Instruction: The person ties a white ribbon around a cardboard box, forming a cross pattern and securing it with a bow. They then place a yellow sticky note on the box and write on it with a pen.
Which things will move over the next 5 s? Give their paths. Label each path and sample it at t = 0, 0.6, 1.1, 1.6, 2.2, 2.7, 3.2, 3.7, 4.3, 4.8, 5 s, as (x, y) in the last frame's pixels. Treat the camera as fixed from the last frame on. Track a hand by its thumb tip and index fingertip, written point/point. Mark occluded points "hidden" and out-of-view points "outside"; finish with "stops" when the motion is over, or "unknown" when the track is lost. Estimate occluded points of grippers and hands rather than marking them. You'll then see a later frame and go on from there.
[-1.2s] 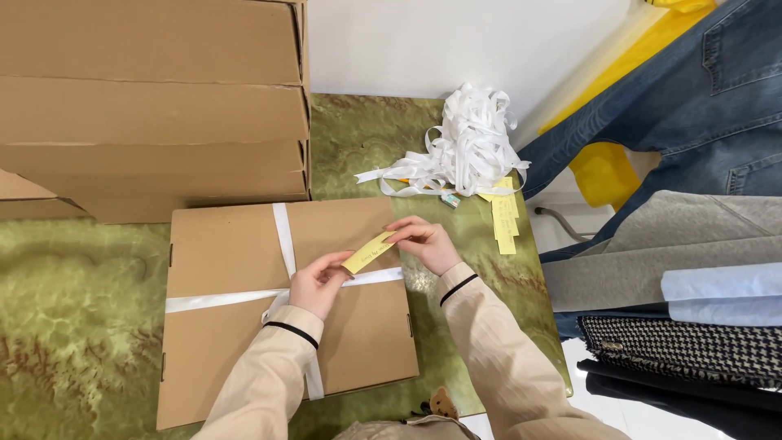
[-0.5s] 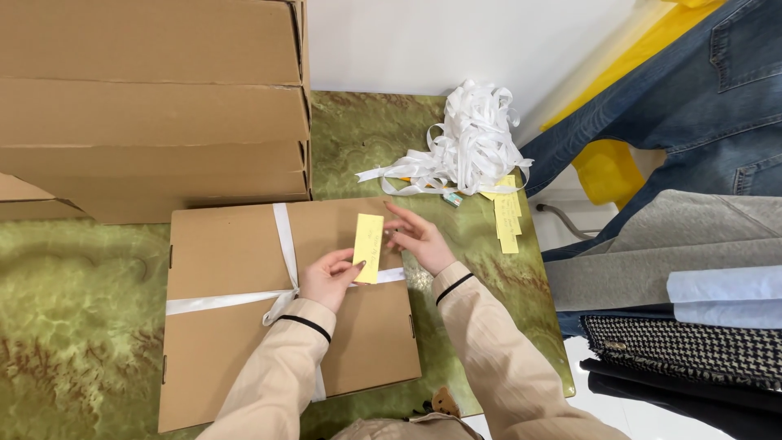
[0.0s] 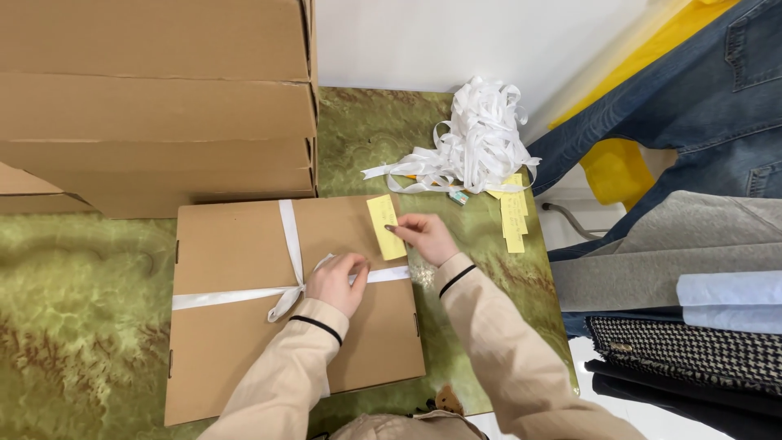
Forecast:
yellow sticky note with handwriting: (386, 227) (376, 243) (376, 244) (374, 239) stops
yellow-orange pencil: (414, 178) (414, 178) (414, 178) (414, 178) (414, 178) (424, 182) (443, 177) (452, 203) (436, 235) (408, 250) (408, 250)
left hand: (367, 271)/(364, 262) (359, 278)/(360, 251) (365, 284)/(364, 253) (366, 281)/(363, 249) (363, 277)/(362, 248) (362, 277)/(360, 249) (364, 280)/(362, 251) (370, 284)/(361, 254) stops
right hand: (389, 230)/(387, 228) (375, 241)/(365, 234) (374, 231)/(359, 220) (443, 214)/(440, 203) (432, 192)/(429, 182) (430, 190)/(432, 181) (445, 184)/(444, 182) (454, 207)/(457, 203) (434, 238)/(440, 233) (448, 213)/(465, 197) (449, 213)/(460, 208)

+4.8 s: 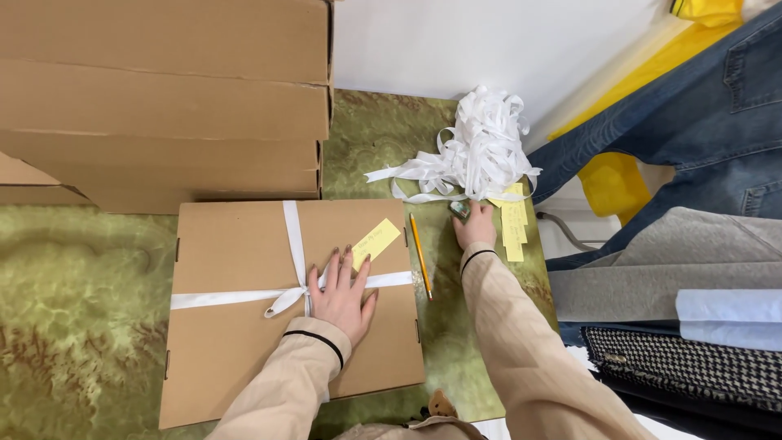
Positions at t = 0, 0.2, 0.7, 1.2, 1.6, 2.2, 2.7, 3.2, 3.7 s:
small light-blue eraser: (459, 209) (455, 211) (454, 228) (451, 230) (403, 235) (375, 248) (373, 250) stops
right hand: (453, 219)/(470, 204) (453, 218)/(465, 215) (452, 235)/(464, 228) (448, 238)/(455, 234) (404, 246)/(402, 237) (370, 256)/(376, 251) (369, 260)/(373, 254) (364, 265)/(372, 261) (365, 263)/(374, 260)

